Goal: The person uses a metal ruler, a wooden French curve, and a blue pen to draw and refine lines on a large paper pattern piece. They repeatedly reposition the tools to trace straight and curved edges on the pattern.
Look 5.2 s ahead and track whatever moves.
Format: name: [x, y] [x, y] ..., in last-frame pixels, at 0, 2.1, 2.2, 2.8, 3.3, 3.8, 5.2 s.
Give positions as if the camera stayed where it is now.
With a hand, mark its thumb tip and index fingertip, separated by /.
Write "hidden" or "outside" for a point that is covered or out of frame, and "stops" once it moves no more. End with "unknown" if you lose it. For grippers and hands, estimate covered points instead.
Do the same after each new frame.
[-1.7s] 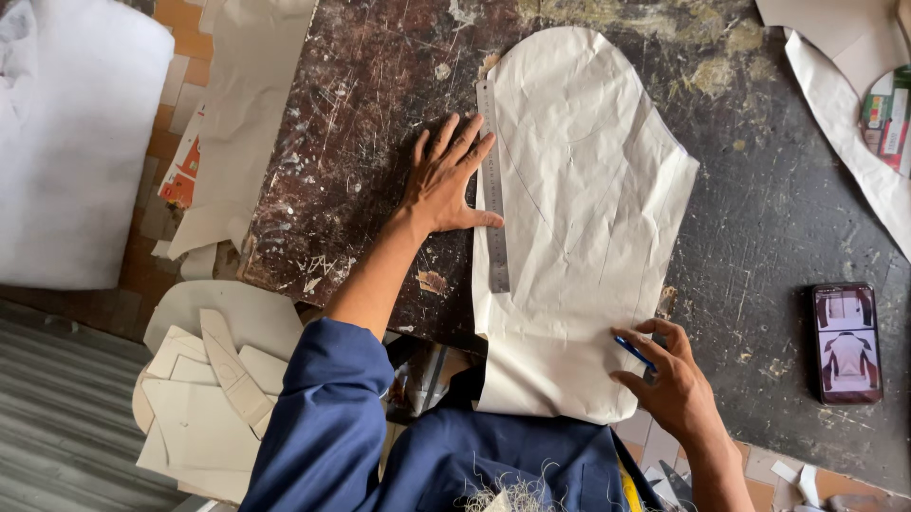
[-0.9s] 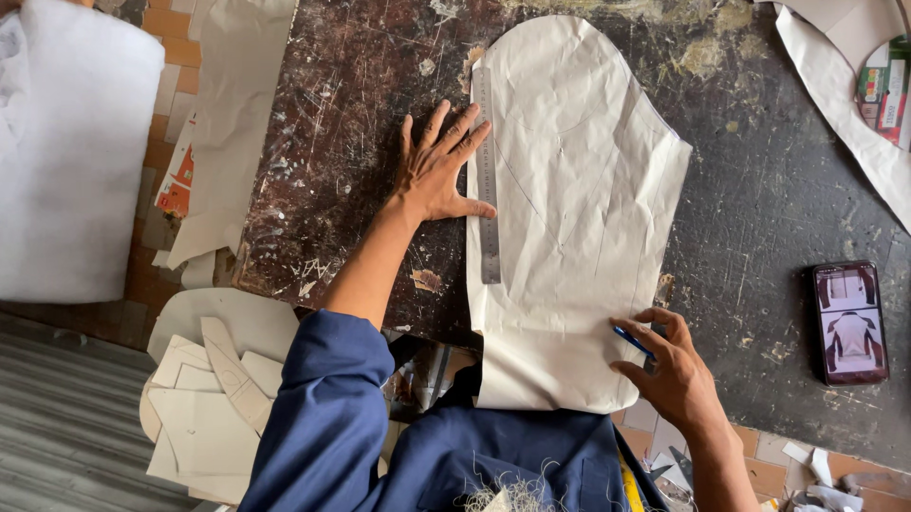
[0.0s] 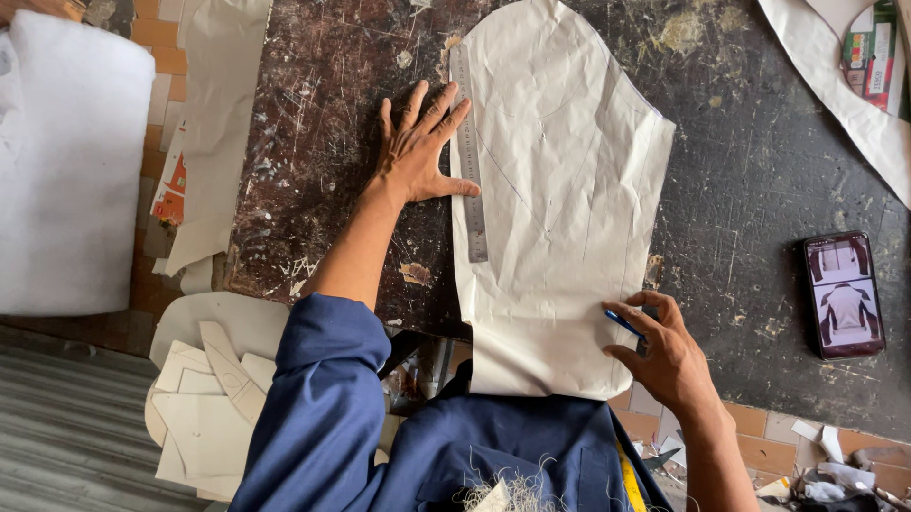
metal ruler: [468, 154] [531, 176] [517, 176] [520, 171] [500, 178] [500, 180] [470, 164]
blue pen: [625, 324] [658, 326] [657, 327] [661, 327] [655, 325] [655, 325] [625, 320]
left hand: [484, 206]/[474, 94] [543, 183]/[549, 113] [530, 184]/[531, 121] [549, 202]/[503, 133] [517, 232]/[481, 116] [518, 233]/[479, 117] [480, 232]/[456, 116]
right hand: [607, 354]/[609, 305] [665, 355]/[663, 295] [666, 355]/[661, 296] [669, 357]/[663, 299] [662, 355]/[658, 296] [665, 355]/[660, 297] [621, 357]/[613, 296]

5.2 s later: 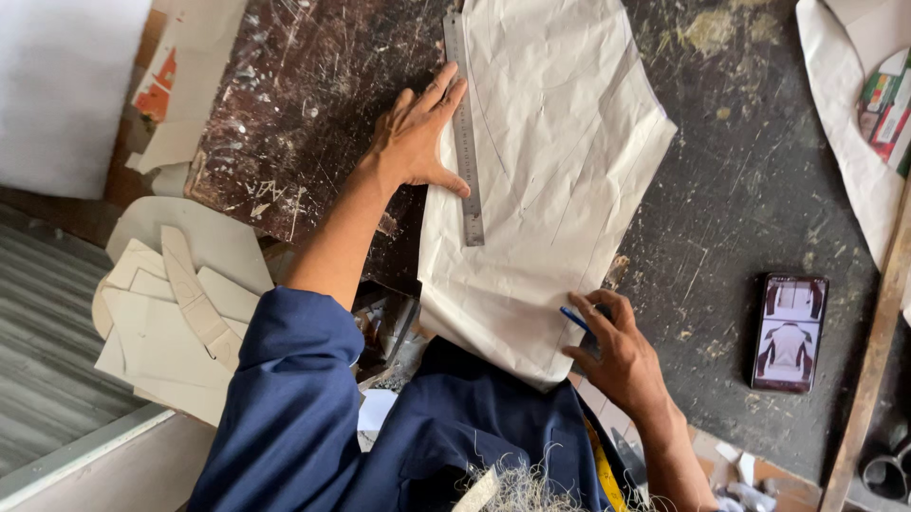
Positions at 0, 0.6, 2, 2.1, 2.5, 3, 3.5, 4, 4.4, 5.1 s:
metal ruler: [464, 131] [451, 128] [442, 117] [444, 117] [446, 120] [447, 142] [448, 131] [430, 115] [429, 130] [453, 155]
blue pen: [578, 321] [582, 297] [458, 25] [460, 36] [458, 208] [463, 222] [470, 278] [561, 278] [721, 368] [909, 437]
large paper sleeve pattern: [541, 178] [541, 178] [541, 178] [541, 178] [541, 178] [541, 178] [541, 178] [521, 180] [502, 160] [502, 160]
left hand: [459, 204]/[461, 78] [444, 200]/[448, 75] [436, 195]/[433, 70] [437, 196]/[435, 72] [442, 198]/[438, 71] [453, 196]/[449, 69] [443, 200]/[443, 74] [400, 179]/[424, 134] [414, 176]/[398, 165] [445, 183]/[431, 187]
right hand: [566, 357]/[572, 295] [562, 304]/[575, 279] [447, 25]/[453, 15] [451, 40]/[452, 32] [452, 209]/[449, 194] [469, 232]/[463, 206] [466, 288]/[464, 266] [548, 317]/[541, 285] [694, 369]/[699, 362] [862, 419]/[871, 417]

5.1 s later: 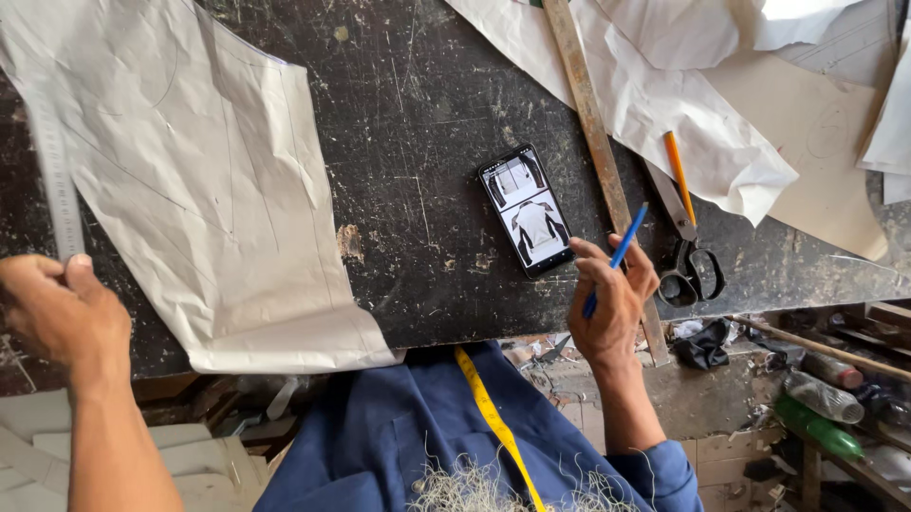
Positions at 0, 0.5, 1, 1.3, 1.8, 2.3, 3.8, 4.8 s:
metal ruler: [66, 228] [193, 212] [245, 205] [243, 229] [139, 240] [151, 238] [150, 225] [257, 241]
blue pen: [616, 259] [362, 329] [354, 333] [406, 333] [418, 338] [610, 243] [465, 277] [412, 236]
large paper sleeve pattern: [199, 178] [214, 182] [241, 191] [251, 204] [218, 221] [239, 215] [239, 215] [209, 215]
left hand: [81, 258]/[61, 273] [199, 239]/[169, 231] [229, 241]/[200, 208] [221, 260]/[195, 227] [153, 290]/[112, 266] [185, 288]/[134, 271] [174, 269]/[118, 250] [232, 282]/[214, 249]
right hand: [583, 261]/[581, 259] [397, 364]/[366, 356] [377, 360]/[348, 354] [413, 370]/[391, 358] [421, 378]/[406, 366] [590, 273]/[571, 234] [432, 316]/[437, 299] [374, 282]/[385, 254]

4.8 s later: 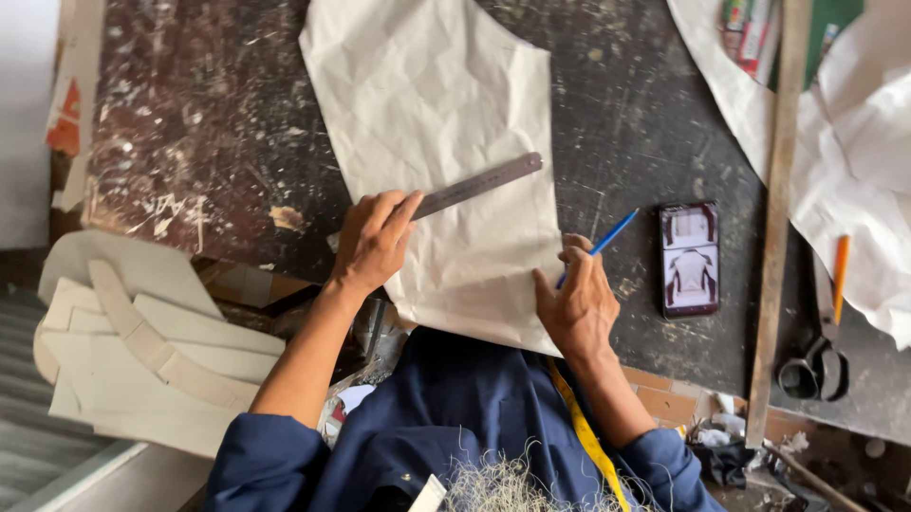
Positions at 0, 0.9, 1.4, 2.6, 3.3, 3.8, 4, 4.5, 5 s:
metal ruler: [438, 201] [464, 215] [470, 219] [284, 79] stops
blue pen: [599, 246] [617, 293] [838, 361] [662, 336] [602, 349] [595, 358] [722, 354] [755, 294] [755, 287]
large paper sleeve pattern: [448, 164] [455, 155] [452, 159] [467, 166] [443, 180] stops
long wooden French curve: [780, 185] [780, 185] [797, 233] [505, 213] [458, 247] [467, 231] [445, 243] [450, 248] [451, 246]
left hand: [413, 227]/[420, 194] [429, 229]/[442, 204] [432, 234]/[444, 209] [440, 309]/[479, 273] [362, 162]/[349, 133] unknown
right hand: [539, 274]/[567, 253] [559, 312]/[582, 294] [770, 352]/[805, 337] [615, 357]/[627, 330] [551, 360]/[561, 333] [568, 372]/[587, 340] [644, 350]/[678, 327] [726, 292]/[729, 285] [715, 282]/[725, 277]

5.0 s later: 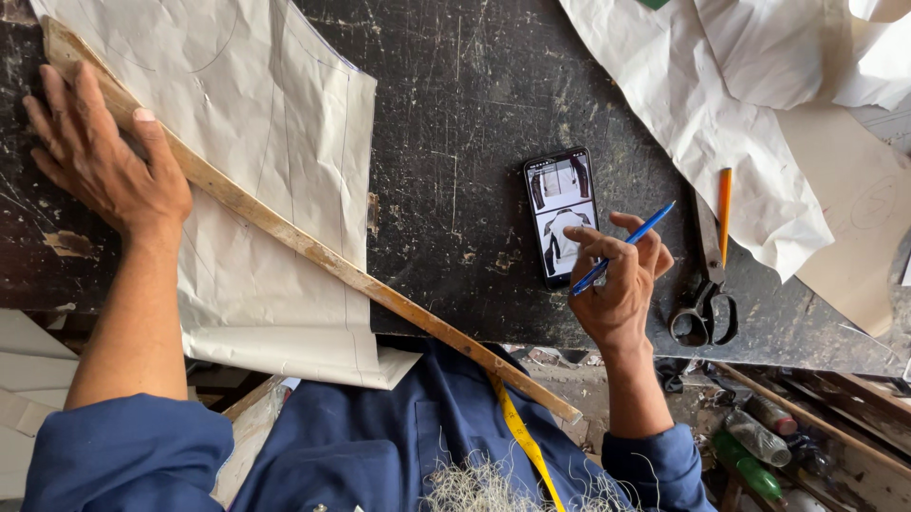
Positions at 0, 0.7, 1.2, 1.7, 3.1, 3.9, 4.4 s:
blue pen: [623, 247] [606, 238] [620, 238] [618, 211] [554, 318] [588, 294] [568, 307]
long wooden French curve: [296, 239] [296, 239] [294, 239] [303, 244] [312, 248] [332, 221] [330, 228]
left hand: [148, 111]/[81, 62] [148, 107]/[78, 56] [149, 107]/[79, 55] [141, 100]/[70, 49] [140, 98]/[76, 49] [119, 94]/[49, 46] [109, 102]/[48, 49]
right hand: [585, 245]/[591, 242] [572, 239]/[565, 233] [574, 237]/[582, 230] [552, 229]/[572, 210] [509, 337]/[527, 320] [508, 315]/[523, 304] [504, 324]/[514, 314]

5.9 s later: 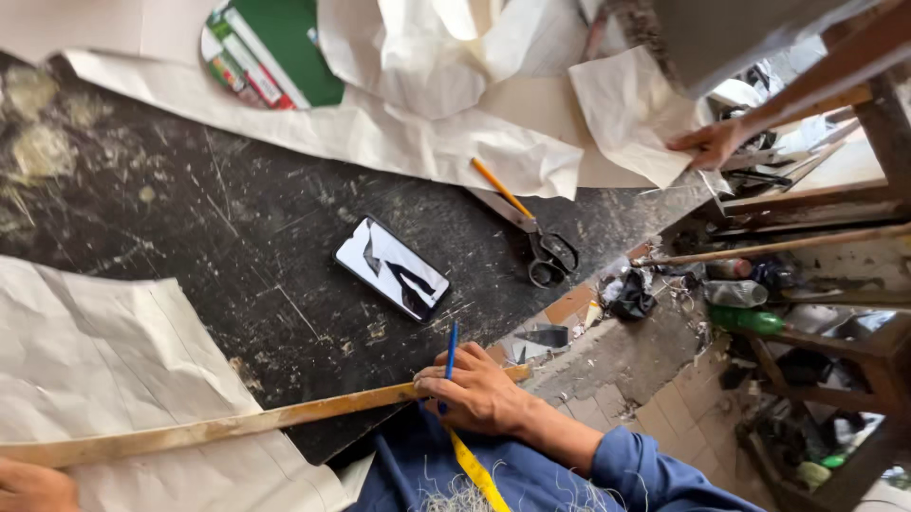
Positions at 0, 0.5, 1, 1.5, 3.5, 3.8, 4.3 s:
blue pen: [450, 358] [685, 288] [758, 168] [736, 185] hidden outside outside
long wooden French curve: [228, 425] [237, 426] [244, 426] [275, 415] hidden hidden hidden
small beige paper piece: [636, 114] [636, 114] [661, 85] [601, 144] hidden hidden hidden
right hand: [434, 409]/[422, 387] [625, 293]/[646, 274] [692, 170]/[701, 166] [648, 171]/[696, 143] outside outside outside

